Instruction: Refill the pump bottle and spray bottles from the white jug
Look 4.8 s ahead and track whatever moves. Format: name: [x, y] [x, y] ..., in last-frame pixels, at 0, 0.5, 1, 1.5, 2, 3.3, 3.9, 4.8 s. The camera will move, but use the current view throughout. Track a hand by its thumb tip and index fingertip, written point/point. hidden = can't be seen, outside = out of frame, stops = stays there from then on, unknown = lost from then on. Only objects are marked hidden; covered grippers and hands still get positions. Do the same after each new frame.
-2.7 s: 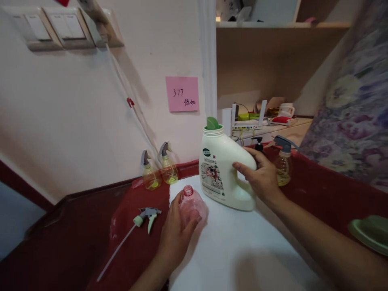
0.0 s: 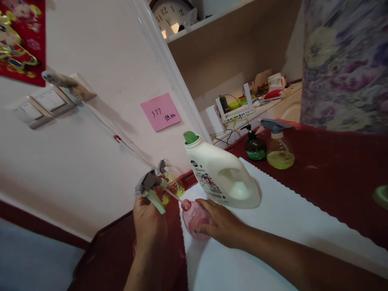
pink spray bottle: [196, 220] [198, 219] [199, 219] [197, 229] [198, 231] [196, 230] stops
grey and mint trigger spray head: [150, 186] [178, 203] [182, 200] [185, 207] [180, 199] stops
left hand: [167, 182]/[157, 177] [185, 204]/[182, 198] [186, 204]/[182, 196] [186, 207]/[183, 198] [193, 208]/[185, 199] [193, 206]/[184, 203] [193, 206]/[186, 202] [190, 206]/[188, 199]
right hand: [199, 229]/[195, 201] [201, 229]/[195, 201] [199, 231]/[197, 200] [182, 199]/[168, 202] [181, 202]/[179, 203] [183, 199]/[185, 204] stops

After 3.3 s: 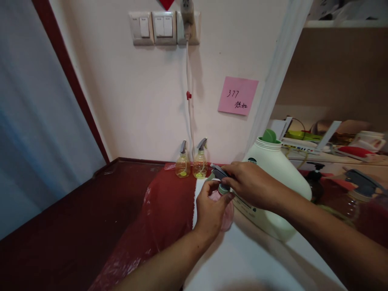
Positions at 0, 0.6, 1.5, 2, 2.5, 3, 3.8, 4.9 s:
left hand: [234, 192]/[222, 183] [232, 192]/[222, 184] [230, 190]/[225, 183] [228, 190]/[227, 184] stops

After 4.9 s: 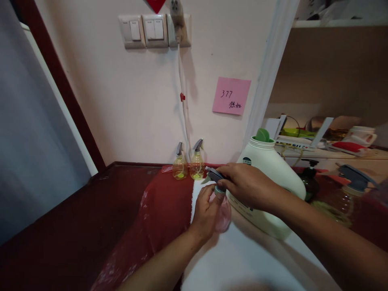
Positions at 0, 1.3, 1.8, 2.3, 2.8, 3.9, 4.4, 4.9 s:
pink spray bottle: [222, 214] [221, 215] [220, 209] [222, 211] [222, 212] [222, 212] [216, 208] [243, 245]
grey and mint trigger spray head: [215, 176] [218, 179] [215, 177] [217, 178] [219, 181] [222, 178] [215, 177] [245, 200]
left hand: [222, 190]/[224, 186] [215, 184]/[219, 184] [215, 185]/[213, 181] [219, 187]/[220, 184] [218, 188]/[217, 183] [211, 183]/[214, 182] [204, 178]/[207, 181] [206, 176]/[206, 178]
right hand: [221, 182]/[220, 184] [223, 195]/[228, 170] unknown

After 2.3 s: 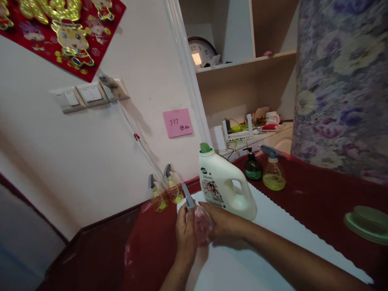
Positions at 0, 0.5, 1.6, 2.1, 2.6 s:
pink spray bottle: [201, 226] [202, 226] [200, 226] [198, 225] [222, 247]
grey and mint trigger spray head: [189, 198] [189, 200] [190, 196] [189, 197] [214, 207]
left hand: [192, 206]/[194, 202] [191, 206]/[193, 201] [185, 204]/[190, 201] [178, 203]/[184, 203] [177, 201]/[182, 201]

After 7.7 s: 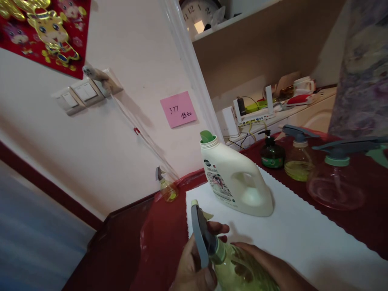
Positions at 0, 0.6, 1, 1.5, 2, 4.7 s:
yellow spray bottle: [242, 271] [244, 270] [244, 269] [244, 268] [246, 275] [252, 273]
grey and yellow trigger spray head: [203, 233] [203, 232] [203, 232] [199, 238] [201, 245] [154, 238]
left hand: [207, 259]/[212, 229] [207, 258]/[215, 228] [211, 253]/[212, 229] [211, 255]/[209, 230] [218, 262]/[219, 243] [150, 252]/[151, 235]
right hand: outside/[227, 246] [239, 287]/[227, 243] [240, 283]/[227, 243] [250, 289]/[231, 237] [240, 290]/[225, 252] outside/[239, 238]

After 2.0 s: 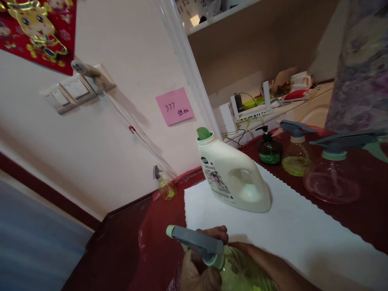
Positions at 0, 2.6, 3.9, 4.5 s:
yellow spray bottle: [244, 272] [249, 269] [200, 213] [199, 212]
grey and yellow trigger spray head: [199, 243] [152, 237] stops
left hand: [215, 260]/[216, 241] [148, 251]/[150, 234] [203, 221]/[190, 199] [204, 224]/[191, 199]
right hand: [237, 287]/[223, 249] outside/[237, 234] [262, 229]/[252, 203] [228, 168]/[238, 155]

